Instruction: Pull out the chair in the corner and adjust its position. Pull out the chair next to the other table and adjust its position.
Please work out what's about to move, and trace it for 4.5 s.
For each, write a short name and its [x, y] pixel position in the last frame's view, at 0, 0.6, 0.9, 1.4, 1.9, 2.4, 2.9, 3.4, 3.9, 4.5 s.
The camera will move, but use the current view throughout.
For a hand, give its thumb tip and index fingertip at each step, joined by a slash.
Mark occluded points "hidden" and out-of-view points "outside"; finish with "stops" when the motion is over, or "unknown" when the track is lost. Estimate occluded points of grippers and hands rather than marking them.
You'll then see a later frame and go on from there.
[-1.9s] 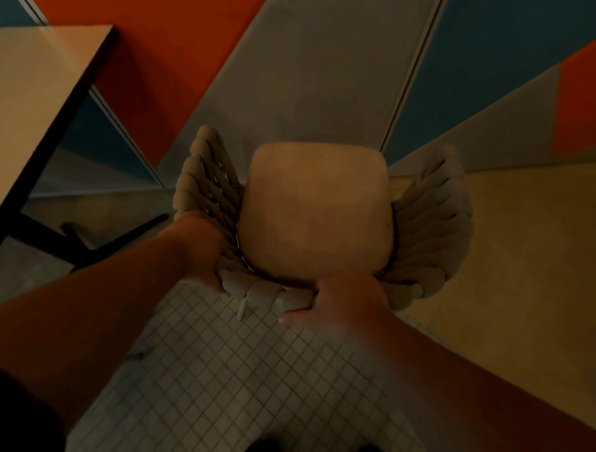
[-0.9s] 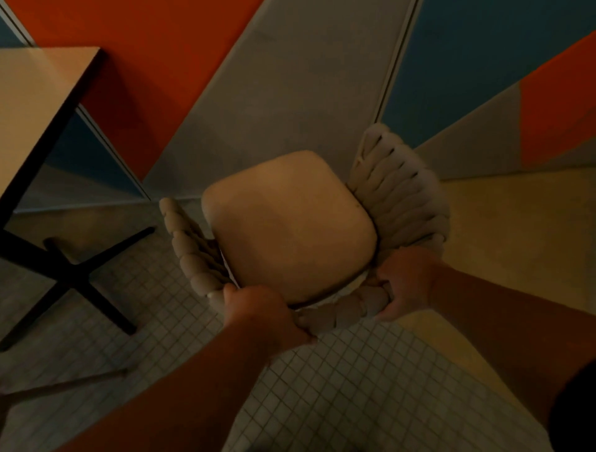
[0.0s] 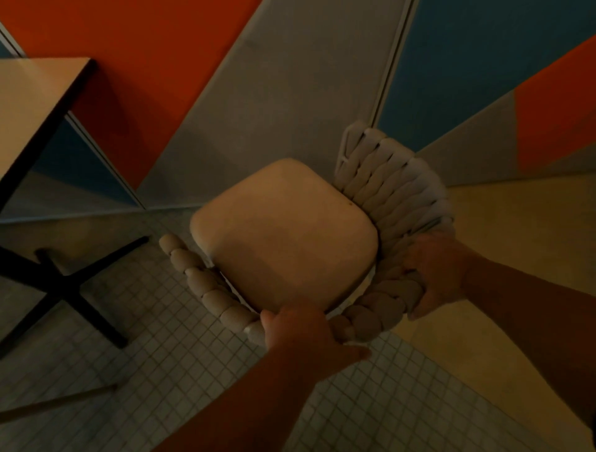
beige woven armchair: [303, 244] [303, 246] [301, 245] [271, 246] [263, 247] [258, 239] [252, 229] [259, 225] [265, 224] [265, 224]
left hand: [375, 349]/[326, 330] [230, 338]/[229, 285] [228, 333]/[211, 296] [235, 359]/[197, 331] [273, 351]/[226, 338] [284, 323]/[235, 317] [288, 317]/[247, 301] [278, 304]/[227, 304] [239, 298]/[192, 221] [353, 196]/[264, 124]
right hand: [407, 320]/[398, 275] [361, 264]/[415, 306] [385, 295]/[418, 300] [366, 267]/[383, 260] [367, 235]/[378, 228] [358, 211]/[370, 205] [300, 252]/[323, 216] [300, 295]/[329, 275] [310, 304]/[336, 206] [573, 165]/[491, 58]

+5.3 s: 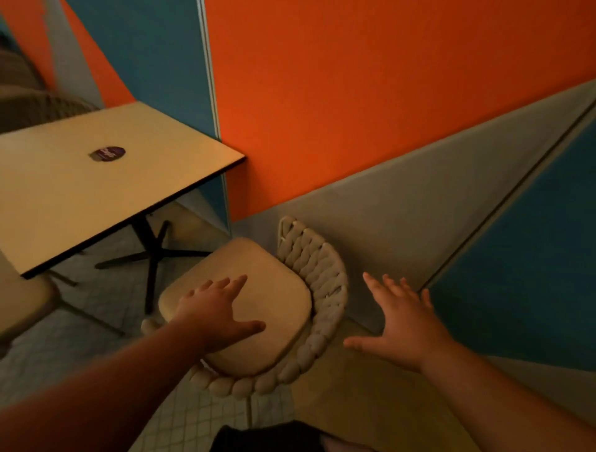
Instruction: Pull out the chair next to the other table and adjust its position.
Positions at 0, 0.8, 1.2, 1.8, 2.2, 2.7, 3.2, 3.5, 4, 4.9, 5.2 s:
beige woven armchair: [261, 309] [261, 309] [261, 309] [261, 309] [266, 317] [248, 296] [231, 282] [230, 280] [234, 275] [228, 268] [228, 267]
left hand: [267, 319]/[243, 267] [317, 339]/[252, 309] [323, 306]/[264, 291] [286, 340]/[257, 382] [278, 365]/[266, 365] [251, 338]/[237, 344] [228, 315]/[212, 330] [225, 315]/[216, 325] [276, 295]/[247, 316] [271, 286]/[228, 289] [295, 279]/[251, 265]
right hand: [344, 341]/[365, 268] [379, 303]/[351, 243] [375, 273]/[337, 230] [337, 257]/[346, 250] [332, 286]/[337, 278] [312, 266]/[316, 260] [293, 246]/[298, 243] [288, 248]/[292, 243] [285, 275]/[294, 265] [279, 267]/[278, 255] [310, 253]/[292, 224]

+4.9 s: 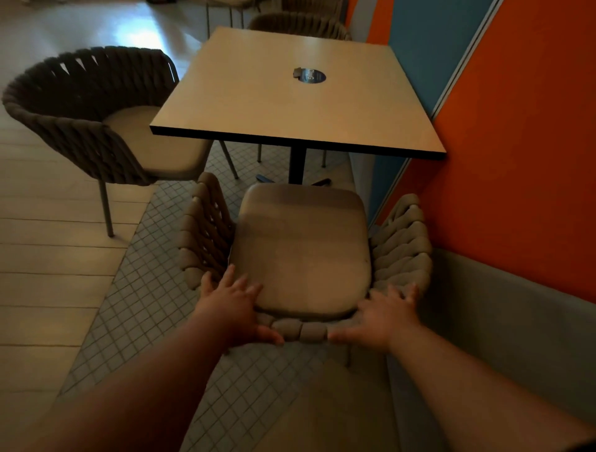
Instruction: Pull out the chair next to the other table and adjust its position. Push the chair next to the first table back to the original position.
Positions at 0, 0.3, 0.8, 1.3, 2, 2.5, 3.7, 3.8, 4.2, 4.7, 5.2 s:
beige woven armchair: [303, 261] [223, 196] stops
beige woven armchair: [110, 123] [110, 123] [110, 123] [110, 123] [110, 123] [110, 123] [110, 123] [110, 123] [110, 123] [110, 123] [104, 105]
left hand: [288, 338]/[260, 284] [276, 397]/[251, 292] outside/[196, 331] outside outside outside outside outside outside outside/[27, 19] [25, 57]/[66, 72]
right hand: [327, 328]/[357, 306] [354, 388]/[395, 294] outside/[425, 364] outside/[277, 363] outside outside outside outside outside/[4, 50] outside/[30, 74] outside/[35, 96]

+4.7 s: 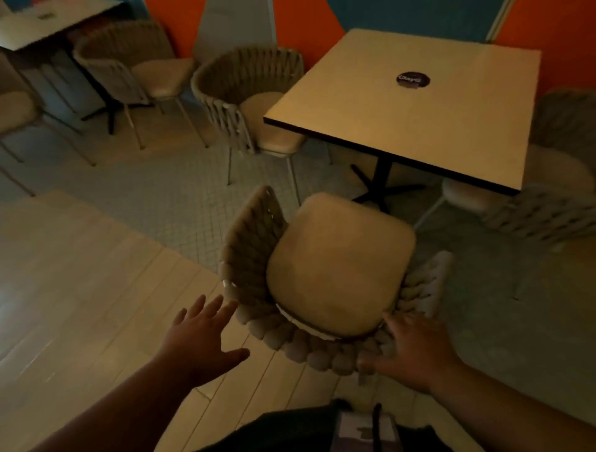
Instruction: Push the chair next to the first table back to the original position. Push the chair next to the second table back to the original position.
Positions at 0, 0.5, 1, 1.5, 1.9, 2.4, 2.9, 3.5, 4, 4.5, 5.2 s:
beige woven armchair: [333, 280] [323, 280] [324, 268] [336, 242] [333, 238] [340, 250] [345, 244] stops
left hand: [253, 349]/[235, 293] [257, 338]/[267, 302] [259, 327]/[256, 301] [285, 292]/[287, 272] [285, 241]/[268, 213] [263, 241]/[252, 212] [270, 261]/[276, 226] [224, 241]/[220, 197] [72, 208]/[64, 165] [79, 140]/[74, 105] [100, 67]/[103, 44]
right hand: [358, 359]/[381, 304] [298, 365]/[339, 339] [307, 348]/[342, 343] [331, 312]/[363, 316] [371, 287]/[406, 276] [394, 294]/[432, 283] [354, 281]/[406, 260] [288, 264]/[337, 228] [141, 189]/[203, 157] [132, 129]/[187, 112] [144, 69]/[185, 63]

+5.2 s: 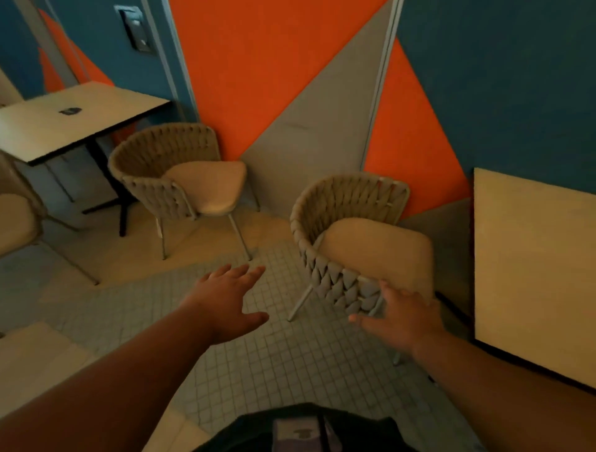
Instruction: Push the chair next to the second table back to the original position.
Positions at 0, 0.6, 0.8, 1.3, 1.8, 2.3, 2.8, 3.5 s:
beige woven armchair: [361, 247] [361, 247] [361, 247] [361, 247] [361, 247] [348, 247] [353, 248] [385, 263]
left hand: [270, 312]/[262, 257] [292, 210]/[299, 181] [296, 187]/[306, 167] [282, 166]/[307, 161] [298, 177]/[325, 180] [307, 178]/[324, 191] [312, 181]/[327, 191] [340, 195]/[355, 201]
right hand: [348, 313]/[380, 275] [330, 238]/[366, 231] [328, 218]/[364, 218] [301, 200]/[343, 217] [298, 204]/[332, 233] [292, 195]/[314, 225] [299, 196]/[317, 229] [328, 211]/[340, 246]

